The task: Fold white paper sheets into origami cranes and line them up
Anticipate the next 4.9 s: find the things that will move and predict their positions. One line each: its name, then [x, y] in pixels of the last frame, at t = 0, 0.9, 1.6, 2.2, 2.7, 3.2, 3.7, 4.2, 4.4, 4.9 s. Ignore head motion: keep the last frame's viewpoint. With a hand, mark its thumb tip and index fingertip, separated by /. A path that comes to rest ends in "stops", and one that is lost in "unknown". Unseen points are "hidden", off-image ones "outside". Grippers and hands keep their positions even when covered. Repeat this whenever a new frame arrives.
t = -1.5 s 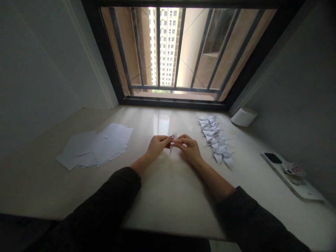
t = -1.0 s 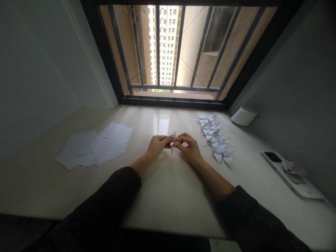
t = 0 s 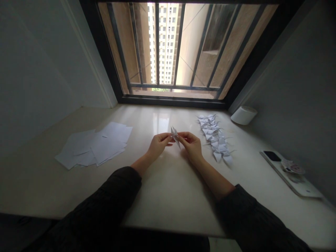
white paper origami crane: [175, 137] [174, 138] [172, 134] [168, 133] [172, 138] [173, 136] [173, 133] [174, 133] [173, 133] [172, 136]
left hand: [175, 137]/[176, 137] [174, 135]/[175, 141] [172, 133]/[173, 137] [168, 131]/[172, 133] [173, 135]/[175, 138] stops
right hand: [177, 137]/[177, 135] [175, 140]/[177, 138] [176, 139]/[176, 141] [176, 141]/[171, 136] [174, 143]/[171, 141] [174, 142]/[173, 139] [176, 137]/[175, 136] [178, 136]/[177, 136] [178, 136]/[177, 136] [176, 138]/[176, 133]

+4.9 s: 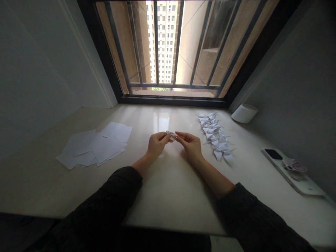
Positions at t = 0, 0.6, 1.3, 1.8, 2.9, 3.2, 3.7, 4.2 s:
white paper origami crane: [172, 135] [173, 135] [171, 135] [174, 135] [171, 135] [172, 134] [178, 132] [177, 132]
left hand: [173, 134]/[174, 138] [171, 132]/[173, 137] [170, 131]/[173, 132] [173, 134]/[174, 132] [170, 135]/[173, 134] [166, 131]/[173, 131] [180, 141]/[175, 130] [175, 136]/[175, 132]

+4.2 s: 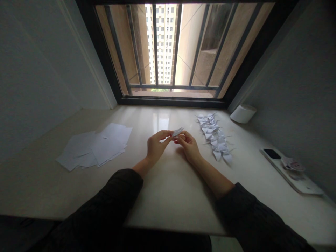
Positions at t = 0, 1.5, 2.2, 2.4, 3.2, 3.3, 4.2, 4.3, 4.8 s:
left hand: [174, 137]/[174, 133] [174, 137]/[172, 131] [178, 142]/[176, 145] [176, 139]/[177, 143] [179, 142]/[176, 143] [179, 141]/[177, 141] [177, 141]/[175, 144] [176, 140]/[175, 143] [176, 139]/[174, 141]

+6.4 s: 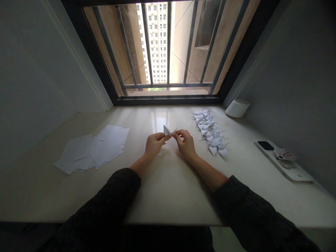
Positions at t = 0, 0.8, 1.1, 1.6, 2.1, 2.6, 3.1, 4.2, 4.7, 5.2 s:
right hand: [173, 134]/[173, 137] [173, 133]/[173, 137] [177, 130]/[175, 133] [178, 129]/[176, 135] [176, 130]/[175, 137] [176, 131]/[174, 137] [175, 132]/[174, 131] [174, 133]/[174, 134] stops

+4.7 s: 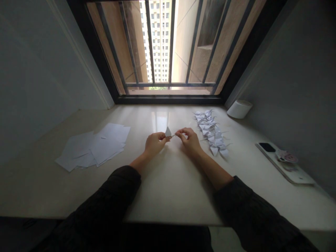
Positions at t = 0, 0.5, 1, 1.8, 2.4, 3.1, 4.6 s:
left hand: [170, 137]/[169, 140] [169, 135]/[169, 138] [171, 136]/[170, 140] [171, 137]/[170, 140] [171, 136]/[169, 140] [172, 138]/[171, 140] [168, 133]/[169, 133]
right hand: [176, 133]/[176, 135] [175, 133]/[174, 134] [177, 132]/[175, 132] [176, 133]/[177, 135] [176, 133]/[177, 133] [177, 133]/[178, 135] [170, 138]/[170, 140]

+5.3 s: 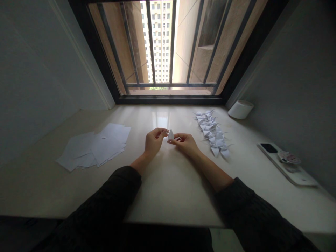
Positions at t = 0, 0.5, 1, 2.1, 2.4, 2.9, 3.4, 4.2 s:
left hand: [168, 131]/[168, 132] [166, 130]/[167, 130] [168, 133]/[169, 132] [167, 132]/[168, 131] [166, 131]/[168, 131] [167, 132]/[169, 131] [166, 131]/[167, 130] [171, 136]/[172, 139]
right hand: [169, 142]/[169, 140] [172, 138]/[172, 138] [171, 139]/[171, 138] [172, 136]/[172, 137] [172, 136]/[171, 138] [171, 138]/[172, 141] [175, 133]/[173, 133] [179, 130]/[175, 135]

